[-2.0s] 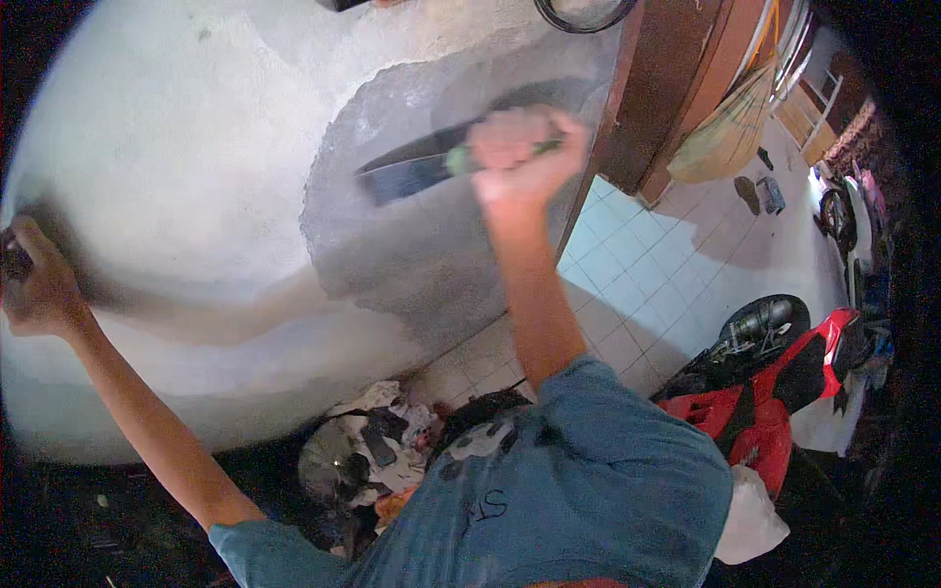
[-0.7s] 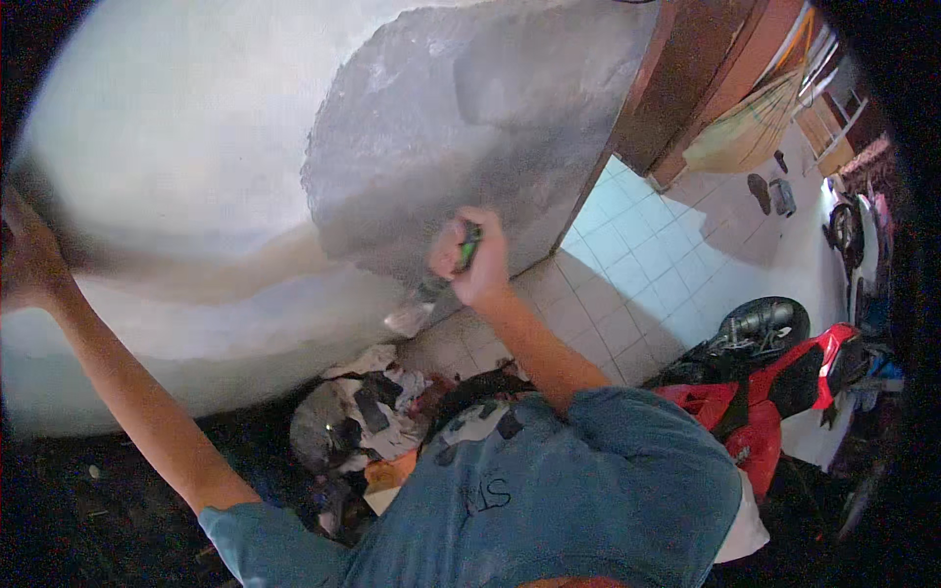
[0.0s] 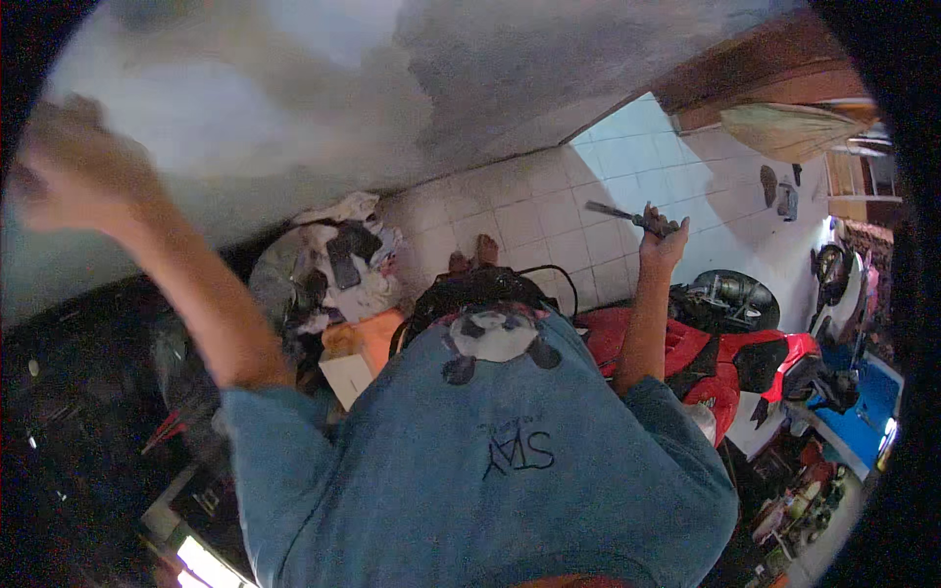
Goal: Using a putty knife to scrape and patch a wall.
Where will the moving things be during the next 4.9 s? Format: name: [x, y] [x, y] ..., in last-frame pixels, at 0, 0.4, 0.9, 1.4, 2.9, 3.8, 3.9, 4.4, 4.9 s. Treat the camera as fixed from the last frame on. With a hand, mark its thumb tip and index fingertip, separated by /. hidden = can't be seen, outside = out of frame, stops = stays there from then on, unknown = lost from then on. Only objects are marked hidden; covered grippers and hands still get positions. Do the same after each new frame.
putty knife with green and black handle: [632, 219] [622, 284] [611, 236] [656, 224] [594, 10] [723, 53] [679, 38] [682, 28] [715, 36]
right hand: [688, 225]/[671, 221] [636, 260]/[629, 272] [640, 211]/[627, 223] [688, 200]/[679, 199] [631, 38]/[632, 23] [731, 69]/[728, 62] [701, 57]/[698, 51] [705, 46]/[701, 43] [731, 53]/[728, 49]

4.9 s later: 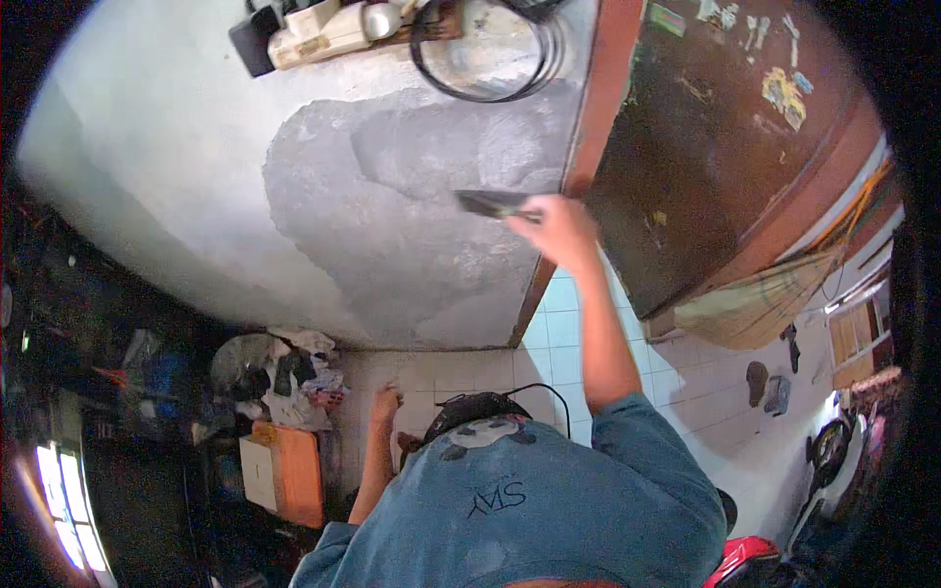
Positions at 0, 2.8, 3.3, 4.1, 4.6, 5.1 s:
putty knife with green and black handle: [501, 210] [544, 190] [519, 172] [527, 204] [539, 233] [520, 202]
right hand: [514, 222]/[533, 218] [555, 201]/[574, 210] [533, 191]/[552, 190] [529, 220]/[547, 216] [543, 242]/[552, 241] [518, 219]/[528, 217]

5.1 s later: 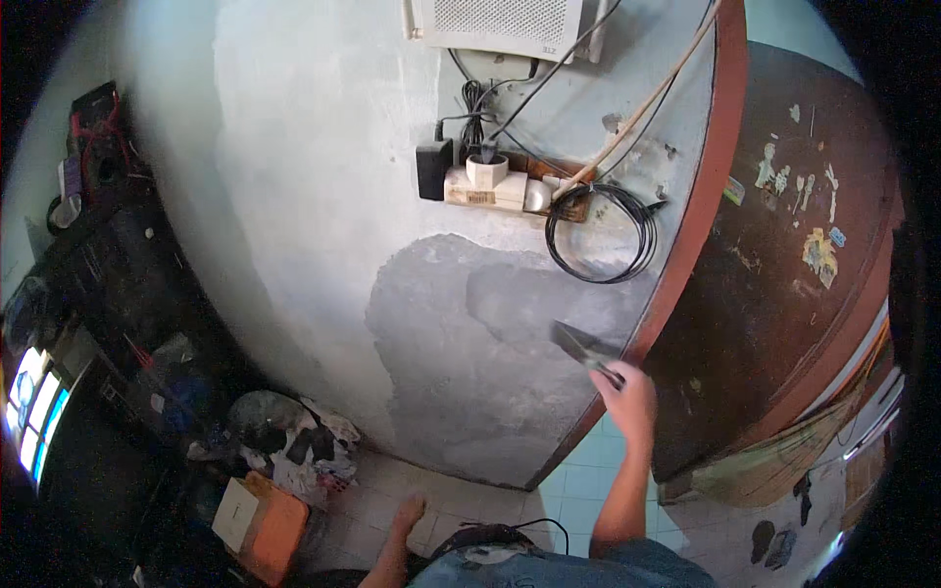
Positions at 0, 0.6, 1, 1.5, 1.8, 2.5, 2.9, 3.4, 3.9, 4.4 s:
putty knife with green and black handle: [588, 360] [513, 341] [503, 335] [456, 311] [410, 292] [414, 301] [420, 311] [437, 329] [427, 324] [425, 313]
left hand: [425, 501]/[421, 505] [417, 499]/[417, 505] [392, 503]/[392, 509] [345, 541]/[340, 542] [331, 500]/[327, 501] [329, 501]/[325, 503] [330, 501]/[328, 503] [326, 504]/[324, 510] [328, 500]/[328, 507] [322, 506]/[319, 513]
right hand: [584, 374]/[591, 374] [523, 356]/[531, 350] [521, 351]/[531, 349] [458, 328]/[480, 329] [414, 311]/[433, 311] [411, 327]/[420, 334] [415, 332]/[422, 343] [428, 338]/[434, 350] [421, 334]/[429, 349] [414, 327]/[426, 343]

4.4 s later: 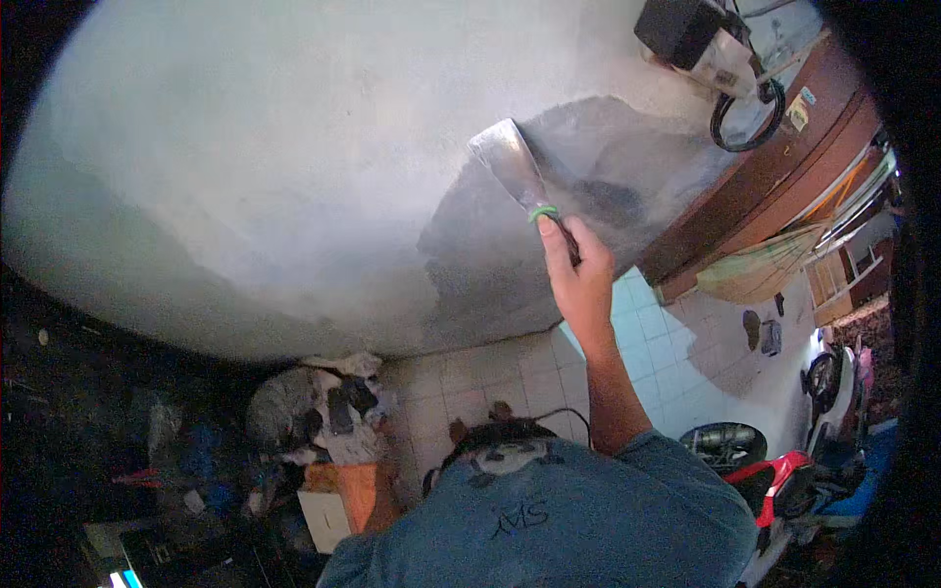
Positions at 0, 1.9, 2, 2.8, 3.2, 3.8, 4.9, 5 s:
putty knife with green and black handle: [538, 206] [583, 175] [582, 167] [602, 195] [592, 181] [588, 170] [581, 185] [586, 195]
right hand: [539, 231]/[549, 244] [585, 179]/[579, 211] [585, 181]/[579, 212] [605, 188]/[594, 217] [594, 177]/[586, 211] [591, 175]/[582, 208] [585, 185]/[565, 215] [586, 188]/[569, 217]

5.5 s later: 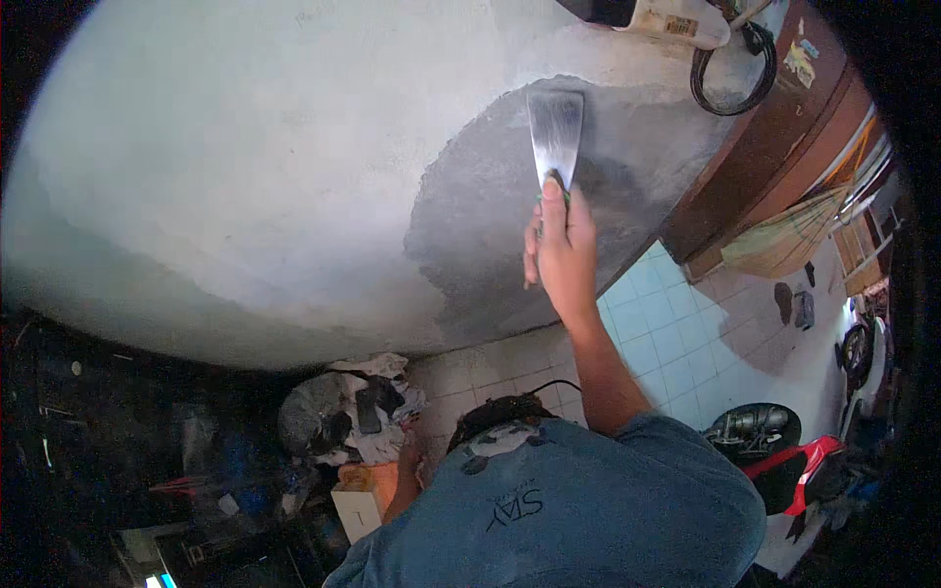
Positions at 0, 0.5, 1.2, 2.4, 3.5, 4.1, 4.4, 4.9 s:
putty knife with green and black handle: [553, 179] [543, 177] [571, 209] [608, 186] [592, 183] [567, 171] [569, 190] [553, 229]
right hand: [548, 185]/[535, 208] [536, 186]/[524, 191] [578, 215]/[545, 208] [611, 179]/[603, 134] [597, 182]/[589, 144] [585, 196]/[585, 155] [577, 201]/[574, 161] [558, 229]/[560, 189]

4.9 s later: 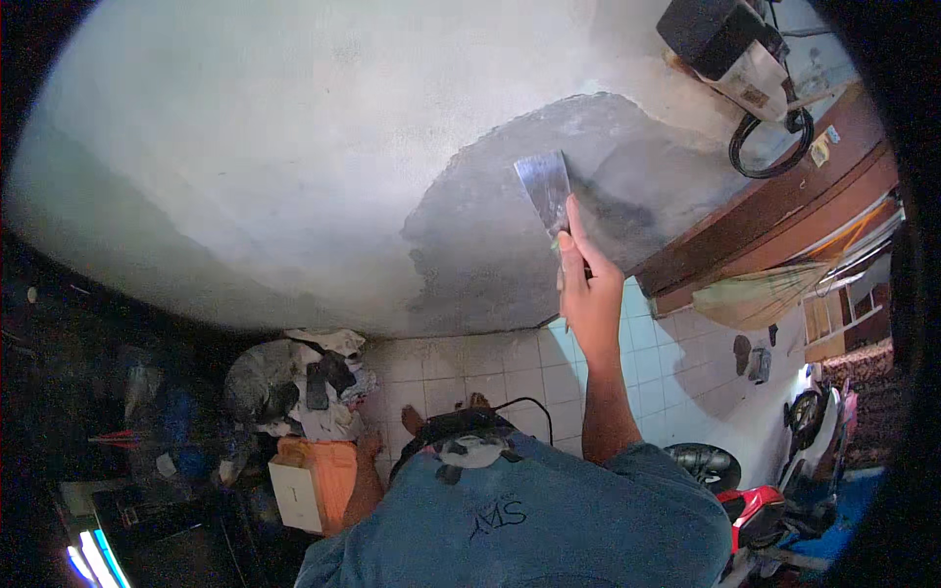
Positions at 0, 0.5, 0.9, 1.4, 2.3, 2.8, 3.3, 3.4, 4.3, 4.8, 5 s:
putty knife with green and black handle: [559, 235] [590, 214] [587, 175] [576, 148] [514, 228] [496, 296] [493, 305] [485, 308] [514, 305] [489, 230] [511, 218]
left hand: [383, 432]/[380, 428] [378, 432]/[376, 428] [376, 424]/[375, 420] [376, 439]/[373, 435] [378, 434]/[374, 432] [372, 423]/[369, 421] [388, 359]/[384, 343] [406, 370]/[404, 359] [431, 421]/[419, 407] [391, 367]/[380, 368] [372, 385]/[377, 386]
right hand: [564, 237]/[575, 198] [597, 214]/[605, 173] [586, 202]/[597, 160] [583, 165]/[592, 121] [515, 239]/[527, 199] [486, 313]/[509, 262] [482, 328]/[483, 305] [478, 329]/[478, 315] [510, 315]/[506, 303] [501, 239]/[490, 271] [511, 224]/[511, 267]

